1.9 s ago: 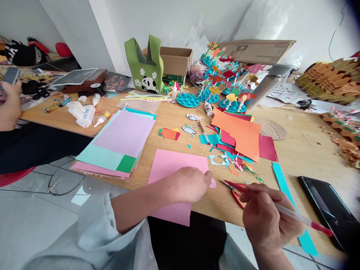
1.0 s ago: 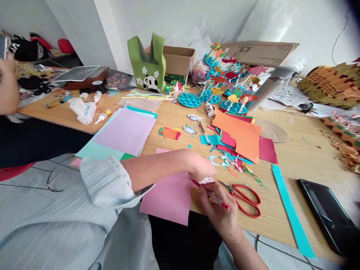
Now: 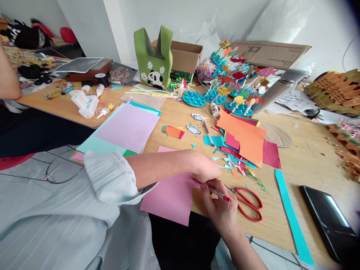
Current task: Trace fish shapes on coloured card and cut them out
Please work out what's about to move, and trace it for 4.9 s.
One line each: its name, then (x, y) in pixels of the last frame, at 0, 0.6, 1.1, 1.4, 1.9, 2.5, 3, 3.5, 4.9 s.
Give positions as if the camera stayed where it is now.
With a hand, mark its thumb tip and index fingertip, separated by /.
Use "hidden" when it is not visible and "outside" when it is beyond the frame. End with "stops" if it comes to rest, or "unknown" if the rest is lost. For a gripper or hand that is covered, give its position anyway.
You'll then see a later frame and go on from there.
red and clear pen: (213, 191) (212, 188) (213, 189) (217, 196) (218, 199) (216, 199) (214, 198) (215, 198) (268, 204)
left hand: (197, 179)/(202, 185) (198, 180)/(203, 185) (199, 180)/(203, 185) (203, 178)/(207, 181) (201, 177)/(203, 182) (201, 180)/(205, 184) (199, 178)/(207, 182) (200, 177)/(211, 181) (204, 184)/(210, 185)
right hand: (204, 184)/(204, 187) (206, 183)/(206, 189) (205, 183)/(205, 187) (207, 188)/(208, 193) (208, 191)/(208, 193) (204, 190)/(204, 192) (204, 190)/(204, 190) (204, 190)/(205, 193) (250, 189)/(247, 195)

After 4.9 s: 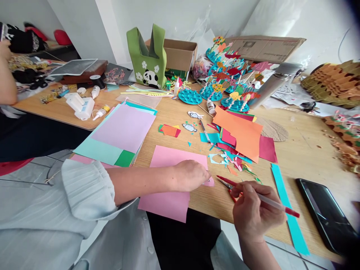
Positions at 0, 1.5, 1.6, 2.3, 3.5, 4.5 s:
red and clear pen: (262, 197) (199, 155) (198, 155) (195, 156) stops
left hand: (201, 181)/(207, 182) (222, 223)/(207, 187) stops
right hand: (244, 184)/(241, 190) (189, 159)/(192, 168) (189, 159)/(194, 168) stops

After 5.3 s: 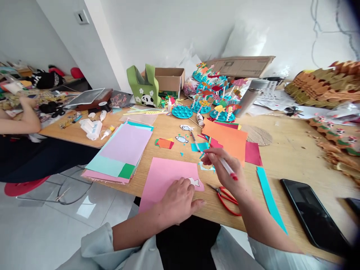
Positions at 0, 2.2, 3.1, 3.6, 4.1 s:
red and clear pen: (224, 164) (198, 159) hidden hidden (215, 166)
white paper fish template: (193, 182) (184, 152) (186, 127) stops
right hand: (210, 158)/(205, 154) (192, 157)/(192, 154) (188, 131)/(189, 127) (219, 166)/(207, 159) (222, 181)/(220, 181)

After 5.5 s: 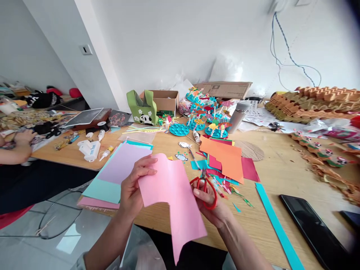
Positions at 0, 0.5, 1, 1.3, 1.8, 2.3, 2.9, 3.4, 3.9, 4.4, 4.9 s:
pink card sheet: (172, 197) (187, 162) (190, 153) (192, 137) (159, 121) (163, 119) (167, 121) (166, 120) (169, 121) (169, 122) (172, 123)
red-handled scissors: (204, 185) (213, 154) (217, 136) (222, 130) (192, 148) (185, 155) (185, 153) (186, 151) stops
left hand: (153, 180)/(156, 174) (152, 153)/(170, 156) (172, 143)/(185, 144) (176, 130)/(184, 128) (145, 117)/(154, 112) (146, 117)/(156, 111) (149, 117)/(159, 112) (150, 117)/(161, 111) (152, 117)/(163, 113) (153, 117)/(164, 114) (156, 118)/(165, 115)
right hand: (195, 191)/(197, 193) (196, 157)/(202, 155) (197, 139)/(203, 136) (204, 134)/(210, 132) (183, 149)/(185, 156) (177, 153)/(179, 165) (176, 149)/(179, 163) (176, 147)/(181, 161) (175, 147)/(183, 160) stops

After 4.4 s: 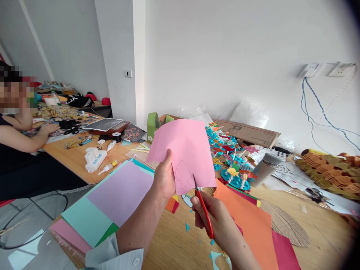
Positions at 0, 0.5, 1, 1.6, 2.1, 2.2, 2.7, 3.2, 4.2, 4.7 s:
pink card sheet: (184, 154) (188, 156) (194, 158) (187, 155) (190, 158) (192, 159) (198, 163) (202, 165) (199, 167) (200, 168)
red-handled scissors: (202, 202) (203, 203) (204, 202) (202, 207) (208, 209) (208, 209) (209, 209) (209, 205) stops
left hand: (172, 147)/(183, 146) (174, 149)/(184, 148) (179, 150)/(186, 148) (175, 149)/(182, 149) (177, 150)/(186, 150) (178, 151)/(187, 151) (183, 154)/(192, 153) (186, 155)/(200, 156) (185, 155)/(194, 156) (187, 156)/(194, 157)
right hand: (189, 194)/(195, 214) (191, 194)/(197, 214) (191, 195)/(196, 213) (190, 200)/(193, 219) (199, 200)/(196, 220) (198, 201)/(196, 221) (197, 199)/(194, 217) (198, 195)/(194, 213) stops

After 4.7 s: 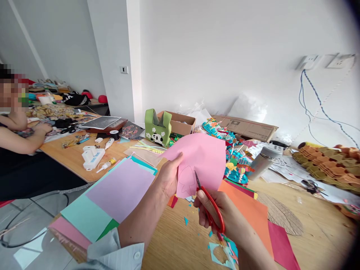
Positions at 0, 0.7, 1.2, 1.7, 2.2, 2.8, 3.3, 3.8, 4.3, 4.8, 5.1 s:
pink card sheet: (198, 164) (199, 164) (199, 165) (201, 165) (203, 167) (207, 171) (210, 175) (210, 178) (212, 183) (213, 185) (211, 181)
red-handled scissors: (207, 198) (209, 200) (208, 200) (209, 199) (210, 201) (212, 204) (213, 207) (213, 209) (217, 213) (220, 218) (220, 220)
left hand: (184, 152)/(192, 152) (186, 154)/(191, 152) (186, 154)/(192, 155) (189, 155)/(196, 158) (192, 158)/(197, 161) (194, 161)/(199, 164) (197, 165)/(201, 166) (199, 169)/(203, 169) (199, 169)/(203, 173) stops
right hand: (195, 190)/(196, 208) (197, 189)/(197, 209) (195, 191)/(199, 209) (197, 191)/(199, 210) (198, 192)/(200, 212) (198, 197)/(204, 217) (196, 204)/(206, 220) (197, 209)/(211, 223) (202, 213)/(216, 228) (203, 214)/(218, 232) (202, 216)/(219, 233)

